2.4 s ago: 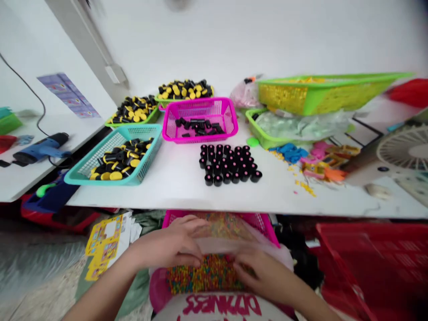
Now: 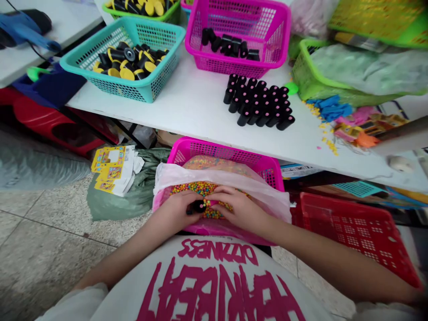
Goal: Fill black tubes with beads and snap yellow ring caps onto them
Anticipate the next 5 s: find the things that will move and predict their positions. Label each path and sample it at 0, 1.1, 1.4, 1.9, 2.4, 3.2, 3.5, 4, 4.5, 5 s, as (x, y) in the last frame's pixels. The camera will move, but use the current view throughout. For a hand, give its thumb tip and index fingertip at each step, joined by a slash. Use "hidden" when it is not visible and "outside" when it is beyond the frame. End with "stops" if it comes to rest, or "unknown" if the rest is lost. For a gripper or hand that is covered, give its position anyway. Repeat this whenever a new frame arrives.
black tube with pink tip: (196, 207) (172, 106) (174, 104) (176, 96) stops
black tube with pink tip: (234, 105) (234, 105) (234, 105) (234, 105) (230, 100) (202, 201) (205, 202) (170, 114) (175, 102) (175, 102)
left hand: (198, 212)/(205, 203) (179, 112)/(176, 99) (180, 112)/(168, 91) (223, 113)/(230, 103) (236, 111)/(236, 99) (207, 209)/(212, 200) (208, 210)/(213, 200) (178, 122)/(165, 98) (209, 106)/(207, 89) (233, 115)/(231, 108)
right hand: (214, 205)/(204, 200) (231, 204)/(218, 204) (223, 206)/(211, 204) (214, 210)/(207, 211) unknown

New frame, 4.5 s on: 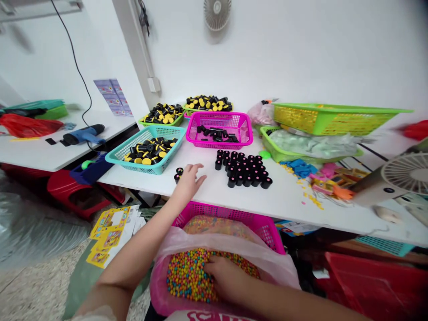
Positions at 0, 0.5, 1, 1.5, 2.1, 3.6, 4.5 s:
black tube with pink tip: hidden (218, 177) (201, 277) (202, 275) (175, 183) (183, 174) (183, 174)
black tube with pink tip: hidden hidden hidden hidden hidden (196, 273) (189, 240)
left hand: (203, 176)/(201, 166) (221, 184)/(219, 178) (204, 289)/(208, 270) (204, 287)/(208, 274) (181, 185)/(177, 180) (203, 282)/(208, 267) (193, 246)/(195, 231)
right hand: (216, 281)/(206, 280) (222, 278)/(207, 276) (216, 273)/(201, 270) (210, 281)/(199, 276) (234, 275)/(225, 279) (210, 275)/(199, 270) (245, 270)/(231, 267)

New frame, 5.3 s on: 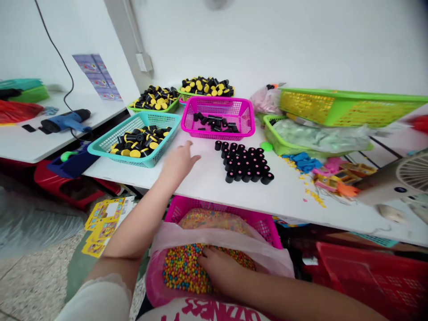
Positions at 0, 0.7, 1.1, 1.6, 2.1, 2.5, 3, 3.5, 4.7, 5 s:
black tube with pink tip: (173, 196) (170, 167) stops
black tube with pink tip: hidden (210, 187) (191, 271) (193, 267) (164, 178) (170, 175) (178, 169) stops
black tube with pink tip: (229, 177) (229, 177) (229, 177) (229, 177) (229, 177) (229, 177) (224, 180) (198, 276) (171, 172) (172, 170)
left hand: (198, 156)/(191, 143) (212, 194)/(214, 185) (192, 283)/(196, 265) (197, 278)/(201, 264) (172, 182)/(158, 164) (193, 177)/(186, 162) (225, 185)/(224, 169) (197, 288)/(203, 272) (176, 179)/(169, 169) (211, 176)/(214, 167)
right hand: (208, 271)/(201, 268) (211, 268)/(198, 265) (203, 270)/(191, 265) (207, 273)/(195, 268) (223, 264)/(213, 267) (215, 272)/(205, 267) (217, 271)/(204, 268) (212, 271)/(200, 268) unknown

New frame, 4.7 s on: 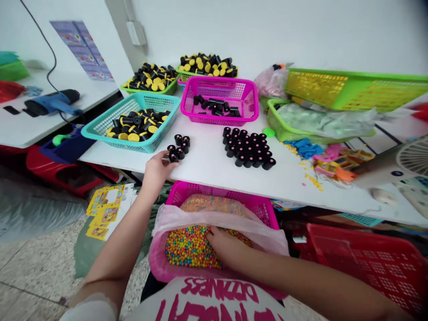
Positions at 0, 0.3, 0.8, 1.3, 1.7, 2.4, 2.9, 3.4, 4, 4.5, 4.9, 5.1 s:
black tube with pink tip: hidden hidden (227, 158) (195, 248) (200, 252) (171, 165) (175, 157) stops
black tube with pink tip: hidden hidden hidden hidden hidden hidden hidden (221, 164) (197, 248) (197, 248) (185, 212) (171, 169)
left hand: (178, 165)/(170, 155) (214, 162)/(216, 153) (226, 166)/(229, 157) (196, 256)/(203, 245) (201, 261)/(207, 251) (176, 170)/(168, 157) (215, 157)/(217, 152) (224, 174)/(224, 159) (199, 257)/(203, 241) (199, 259)/(204, 244) (185, 220)/(186, 205) (175, 173)/(168, 159)

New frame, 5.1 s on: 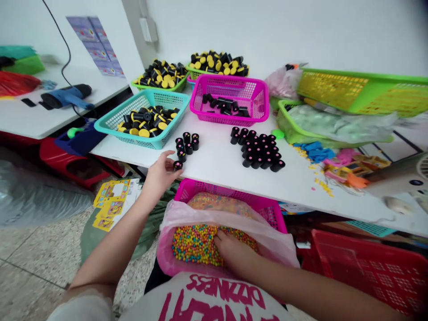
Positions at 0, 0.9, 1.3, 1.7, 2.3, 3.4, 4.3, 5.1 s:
black tube with pink tip: (178, 165) (188, 155) stops
black tube with pink tip: (234, 139) (233, 134) (205, 239) (201, 243) (182, 194) (176, 137) stops
black tube with pink tip: (235, 131) (235, 131) (235, 131) (235, 131) (235, 131) (236, 130) (197, 248) (202, 241)
left hand: (183, 170)/(176, 156) (236, 141)/(236, 131) (207, 247)/(212, 236) (205, 252)/(209, 238) (188, 199)/(186, 186) (241, 134)/(238, 129) (197, 257)/(204, 242) (202, 246)/(209, 224)
right hand: (227, 248)/(215, 246) (213, 249)/(200, 244) (215, 249)/(207, 242) (210, 247)/(199, 246) (236, 248)/(221, 247) (219, 243)/(209, 241) (206, 251)/(196, 249) (241, 252)/(231, 253)

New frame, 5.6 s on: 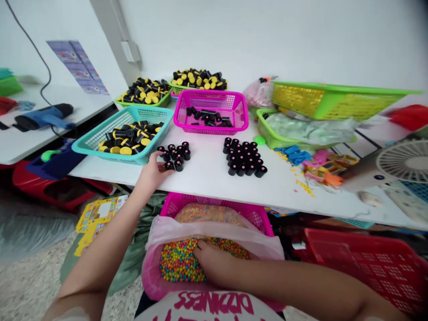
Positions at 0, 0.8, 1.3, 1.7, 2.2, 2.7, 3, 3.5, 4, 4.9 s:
black tube with pink tip: (232, 169) (224, 184) (193, 267) (195, 265) (165, 181) (171, 165) (169, 171) stops
black tube with pink tip: hidden hidden hidden hidden (231, 162) (231, 162) (233, 160) (214, 206) (191, 260) (166, 185)
left hand: (172, 172)/(162, 154) (225, 192)/(228, 177) (194, 272)/(197, 257) (195, 272)/(200, 257) (170, 187)/(164, 176) (178, 170)/(175, 162) (233, 165)/(237, 160) (214, 215)/(221, 200) (193, 275)/(194, 239) (173, 190)/(159, 172)
right hand: (205, 267)/(197, 260) (211, 262)/(200, 260) (205, 263)/(192, 260) (202, 272)/(193, 268) (226, 261)/(216, 261) (206, 268)/(198, 264) (206, 267)/(195, 265) (205, 266)/(194, 263) (203, 263)/(187, 261) (226, 253)/(213, 248)

